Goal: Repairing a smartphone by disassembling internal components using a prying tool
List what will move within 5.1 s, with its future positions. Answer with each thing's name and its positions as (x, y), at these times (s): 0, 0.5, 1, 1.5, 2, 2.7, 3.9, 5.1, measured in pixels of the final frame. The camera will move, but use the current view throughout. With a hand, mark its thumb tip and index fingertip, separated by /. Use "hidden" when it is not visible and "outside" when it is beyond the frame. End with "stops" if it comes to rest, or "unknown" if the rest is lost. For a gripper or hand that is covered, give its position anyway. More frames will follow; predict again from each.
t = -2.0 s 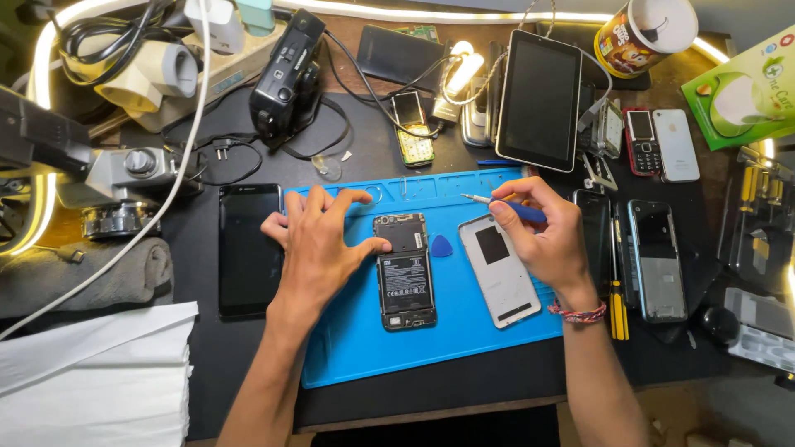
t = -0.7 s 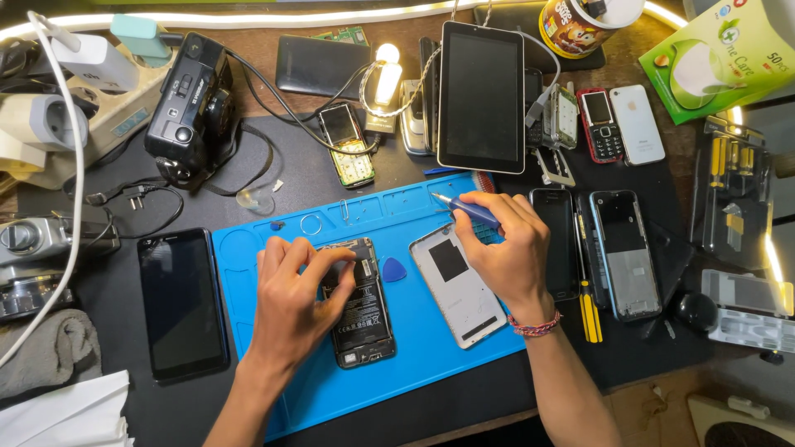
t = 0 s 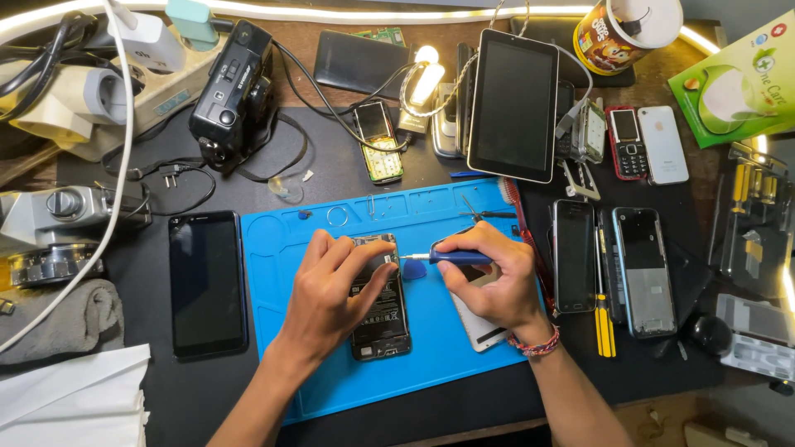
blue-handled precision screwdriver: (448, 257) (443, 263) (442, 264) (440, 265) (439, 266) (442, 266) (436, 271) (424, 275)
left hand: (387, 256)/(393, 248) (381, 256)/(385, 263) (384, 259)/(387, 264) (384, 261)/(384, 266) (384, 261)/(383, 270) (364, 254)/(362, 241) (382, 270)/(377, 276) (365, 262)/(352, 233)
right hand: (438, 259)/(436, 252) (432, 262)/(430, 255) (431, 266)/(429, 256) (429, 268)/(427, 257) (430, 268)/(427, 259) (431, 268)/(430, 261) (427, 273)/(425, 265) (413, 272)/(410, 271)

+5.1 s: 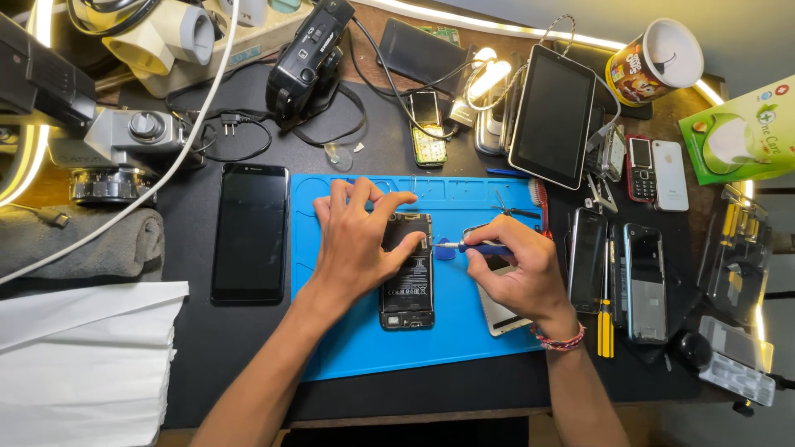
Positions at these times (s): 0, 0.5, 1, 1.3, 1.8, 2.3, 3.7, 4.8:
blue-handled precision screwdriver: (476, 248) (458, 251) (451, 249) (447, 248) (444, 249) (442, 247) (426, 250) (424, 249)
left hand: (413, 234)/(409, 203) (410, 243)/(401, 200) (407, 242)/(397, 199) (406, 242)/(396, 200) (406, 240)/(394, 203) (404, 239)/(390, 205) (408, 241)/(397, 210) (408, 242)/(399, 210)
right hand: (466, 245)/(463, 244) (453, 247)/(448, 246) (446, 246)/(443, 247) (445, 245)/(440, 247) (441, 247)/(436, 248) (439, 244)/(435, 246) (426, 246)/(438, 248) (426, 245)/(436, 247)

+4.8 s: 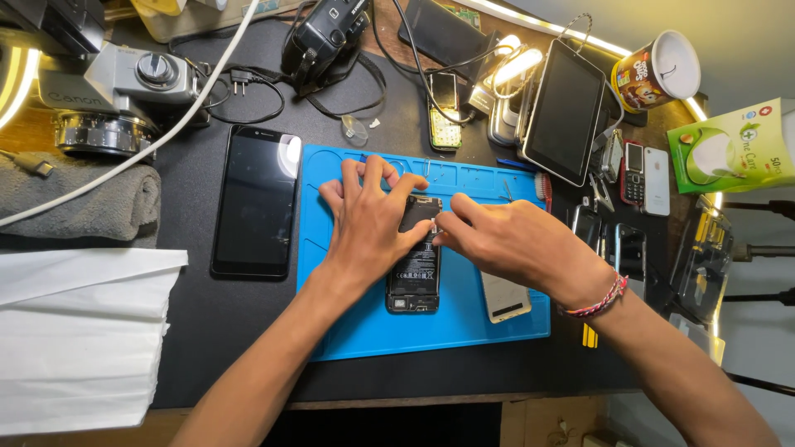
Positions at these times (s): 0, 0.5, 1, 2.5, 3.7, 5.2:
right hand: (446, 227)/(456, 230) (442, 234)/(461, 237) (441, 232)/(464, 231) (448, 240)/(448, 237) (480, 229)/(448, 237) (469, 235)/(448, 231)

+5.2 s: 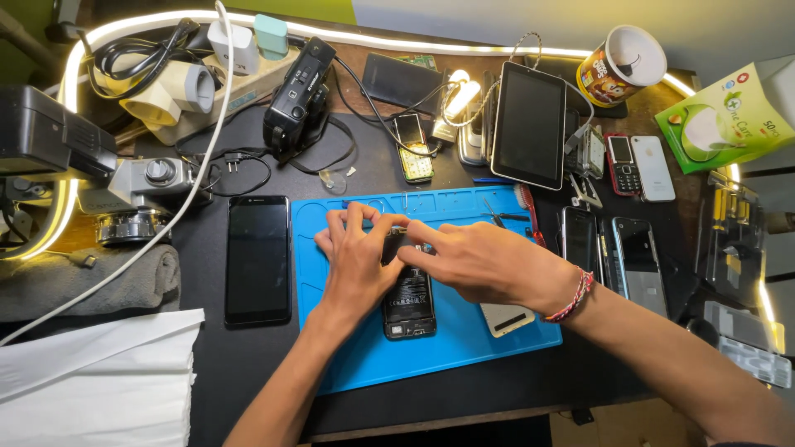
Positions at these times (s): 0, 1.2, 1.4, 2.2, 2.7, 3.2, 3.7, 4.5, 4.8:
blue-handled precision screwdriver: (425, 248) (423, 247) (429, 254) (419, 234) (422, 234) (416, 235) (428, 237) (458, 248) (462, 244)
left hand: (401, 252)/(400, 228) (407, 253)/(401, 229) (409, 253)/(403, 228) (407, 255)/(401, 231) (408, 255)/(404, 230) (407, 251)/(403, 230) (408, 254)/(405, 229) (395, 247)/(385, 208) (402, 256)/(393, 209)
right hand: (441, 256)/(418, 256) (450, 252)/(435, 256) (433, 262)/(446, 257) (435, 247)/(441, 249) (434, 251)/(444, 262) (450, 249)/(428, 247) (436, 259)/(441, 248) (455, 252)/(456, 246) (460, 247)/(462, 244)

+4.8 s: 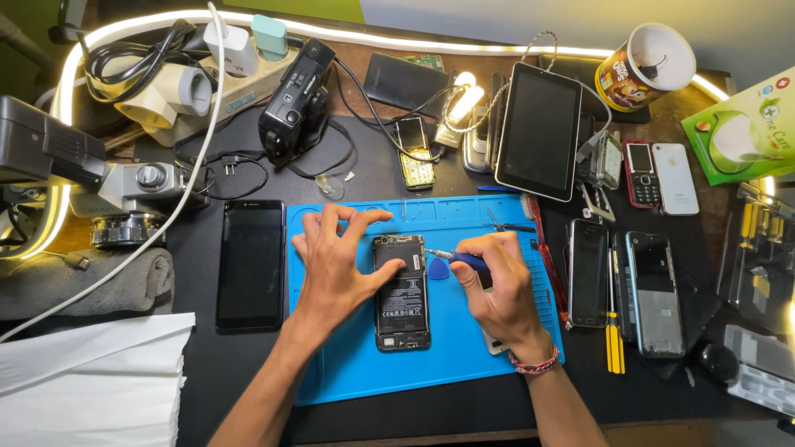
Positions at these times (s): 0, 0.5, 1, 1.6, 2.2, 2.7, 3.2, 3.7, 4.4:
blue-handled precision screwdriver: (457, 258) (486, 240) (509, 230) (491, 222) (490, 221) (491, 221) (458, 250) stops
left hand: (395, 266)/(387, 219) (398, 265)/(393, 226) (415, 255)/(417, 249) (421, 259)/(422, 251) (419, 256)/(420, 248) (415, 255)/(417, 249) (414, 244)/(416, 230) (414, 242)/(411, 243) (409, 243)/(415, 243)
right hand: (454, 262)/(457, 257) (481, 241)/(482, 236) (500, 231)/(508, 221) (482, 229)/(490, 217) (482, 227)/(488, 215) (483, 227)/(490, 213) (455, 254)/(454, 242) stops

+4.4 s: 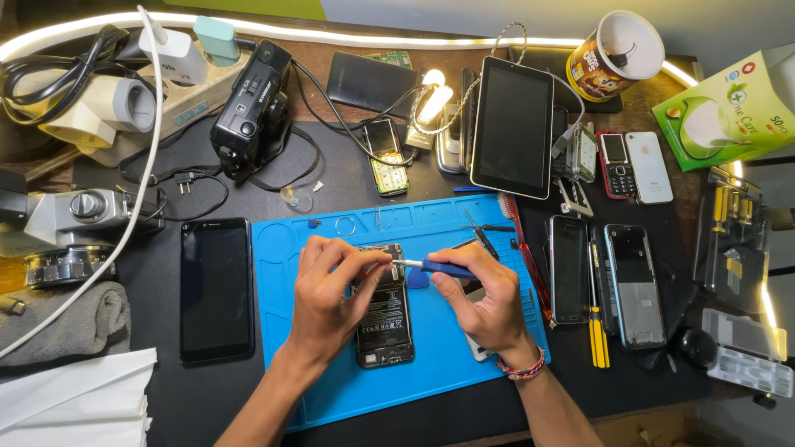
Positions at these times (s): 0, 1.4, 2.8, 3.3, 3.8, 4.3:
blue-handled precision screwdriver: (436, 267) (434, 270) (429, 270) (429, 271) (446, 254) (410, 246)
left hand: (383, 259)/(389, 259) (389, 264)/(390, 267) (384, 265)/(384, 268) (383, 267)/(382, 270) (342, 247)/(348, 240) (325, 241)/(329, 225)
right hand: (435, 272)/(430, 259) (435, 273)/(429, 264) (433, 272)/(426, 261) (433, 272)/(426, 261) (444, 257)/(442, 246) (414, 251)/(404, 243)

